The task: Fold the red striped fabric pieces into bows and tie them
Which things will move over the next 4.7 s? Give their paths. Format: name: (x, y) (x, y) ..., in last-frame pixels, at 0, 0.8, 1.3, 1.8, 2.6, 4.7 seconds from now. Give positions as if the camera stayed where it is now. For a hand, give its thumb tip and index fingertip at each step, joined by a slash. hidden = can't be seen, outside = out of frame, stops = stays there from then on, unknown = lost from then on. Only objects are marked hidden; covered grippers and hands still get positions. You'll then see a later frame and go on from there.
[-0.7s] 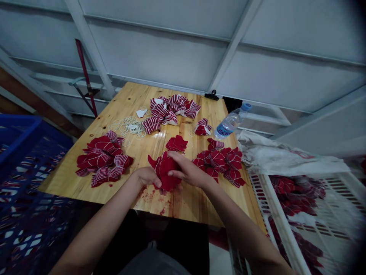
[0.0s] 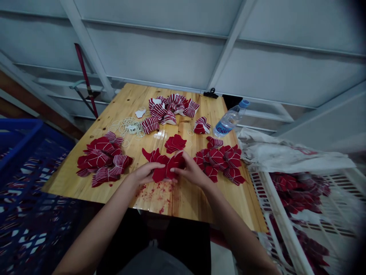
stack of red striped fabric pieces: (164, 166) (166, 164) (161, 172) (151, 185) (155, 203) (142, 187)
left hand: (168, 166)/(175, 165) (173, 173)/(178, 162) (172, 179)/(173, 170) (157, 203)/(159, 187) (150, 221)/(164, 208) (153, 201)/(159, 174)
right hand: (171, 169)/(172, 155) (168, 171)/(163, 156) (160, 198)/(159, 159) (145, 208)/(152, 174) (150, 219)/(151, 187) (139, 198)/(121, 175)

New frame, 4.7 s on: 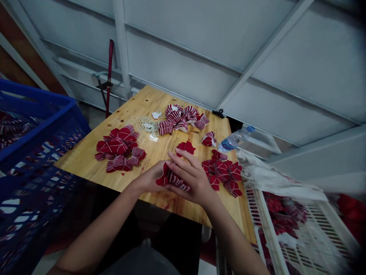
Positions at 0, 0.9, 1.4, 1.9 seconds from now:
stack of red striped fabric pieces: (172, 176) (177, 169) (174, 168) (168, 170)
left hand: (179, 191)/(182, 170) (180, 197)/(182, 182) (179, 183)/(181, 175) (177, 185)/(180, 173)
right hand: (168, 186)/(166, 161) (168, 177)/(168, 164) (167, 181)/(165, 161) (173, 187)/(176, 164)

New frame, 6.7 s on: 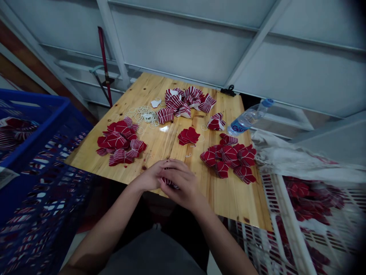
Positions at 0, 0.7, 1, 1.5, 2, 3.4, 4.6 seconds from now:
stack of red striped fabric pieces: (168, 180) (168, 179) (168, 176) (171, 162) (165, 164) (168, 148) (173, 165)
left hand: (178, 178)/(180, 169) (176, 198)/(183, 174) (180, 192)/(183, 174) (178, 176)/(179, 159) (166, 147)/(169, 151) (171, 155)/(173, 151) (164, 172)/(172, 161)
right hand: (162, 180)/(155, 174) (170, 194)/(165, 161) (168, 184)/(164, 163) (171, 170)/(168, 162) (165, 174)/(158, 152) (202, 140)/(201, 140) (190, 140)/(194, 145)

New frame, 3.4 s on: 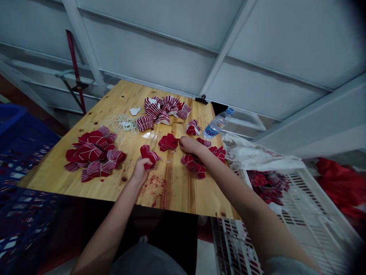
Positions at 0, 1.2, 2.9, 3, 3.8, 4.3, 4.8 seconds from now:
stack of red striped fabric pieces: (149, 156) (153, 172) (162, 170) (163, 169) (162, 174) (169, 190) (167, 185)
white rubber band: hidden (168, 160) (169, 172) (169, 171) (167, 172) (173, 189) (168, 184)
left hand: (152, 163)/(153, 158) (145, 181)/(152, 169) (166, 178)/(162, 172) (164, 176)/(160, 172) (162, 183)/(159, 166) (169, 193)/(172, 178) (172, 194)/(170, 178)
right hand: (181, 145)/(181, 145) (170, 146)/(173, 151) (159, 173)/(163, 158) (161, 169)/(160, 159) (161, 184)/(157, 171) (172, 197)/(175, 192) (166, 195)/(170, 190)

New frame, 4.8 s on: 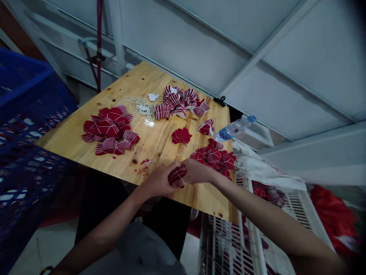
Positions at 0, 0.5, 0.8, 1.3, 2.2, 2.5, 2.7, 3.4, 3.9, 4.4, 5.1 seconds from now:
stack of red striped fabric pieces: (177, 176) (168, 159) (173, 165) (173, 166) (174, 176) (176, 174) (177, 178) (170, 165) (165, 162) (171, 165) (172, 172)
white rubber band: (179, 175) (178, 175) (178, 174) (177, 174) hidden hidden hidden (198, 153) (190, 168) (183, 167) (183, 179)
left hand: (181, 185)/(181, 170) (178, 169)/(171, 163) (181, 179)/(181, 168) (177, 177)/(174, 163) (176, 187)/(176, 182) (182, 193)/(180, 185) (182, 194)/(182, 189) (181, 174)/(175, 169) (175, 167)/(169, 160) (173, 178)/(175, 159) (178, 187)/(178, 177)
right hand: (176, 185)/(180, 181) (200, 178)/(201, 185) (201, 163)/(196, 166) (174, 182)/(171, 157) (195, 165)/(191, 169) (187, 155)/(184, 147) (173, 166)/(170, 169) (202, 152)/(200, 149) (178, 180)/(183, 164) (166, 174)/(171, 156) (166, 189)/(170, 164)

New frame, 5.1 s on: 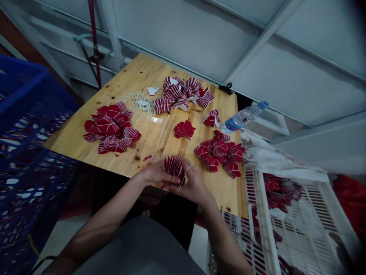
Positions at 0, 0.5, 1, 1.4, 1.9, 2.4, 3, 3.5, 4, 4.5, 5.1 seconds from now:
stack of red striped fabric pieces: (174, 168) (172, 167) (172, 173) (172, 180) (179, 186) (178, 189) (176, 193) (179, 193) (178, 196) (171, 184) (174, 189)
white rubber band: (185, 175) (183, 174) (185, 178) (185, 183) (193, 185) (175, 176) (175, 174) (174, 172) (166, 190) (168, 183) (173, 186)
left hand: (181, 183)/(180, 173) (182, 180)/(180, 169) (180, 190)/(181, 175) (181, 201)/(182, 185) (179, 207)/(179, 200) (185, 207)/(182, 199) (176, 203)/(176, 201) (180, 201)/(175, 203) unknown
right hand: (168, 185)/(172, 160) (164, 187)/(174, 152) (163, 187)/(170, 160) (167, 190)/(165, 169) (186, 203)/(170, 179) (181, 193)/(178, 189) (186, 194)/(183, 192) (194, 207)/(174, 168) (179, 208)/(164, 186) (200, 184)/(202, 191) (189, 181)/(183, 176)

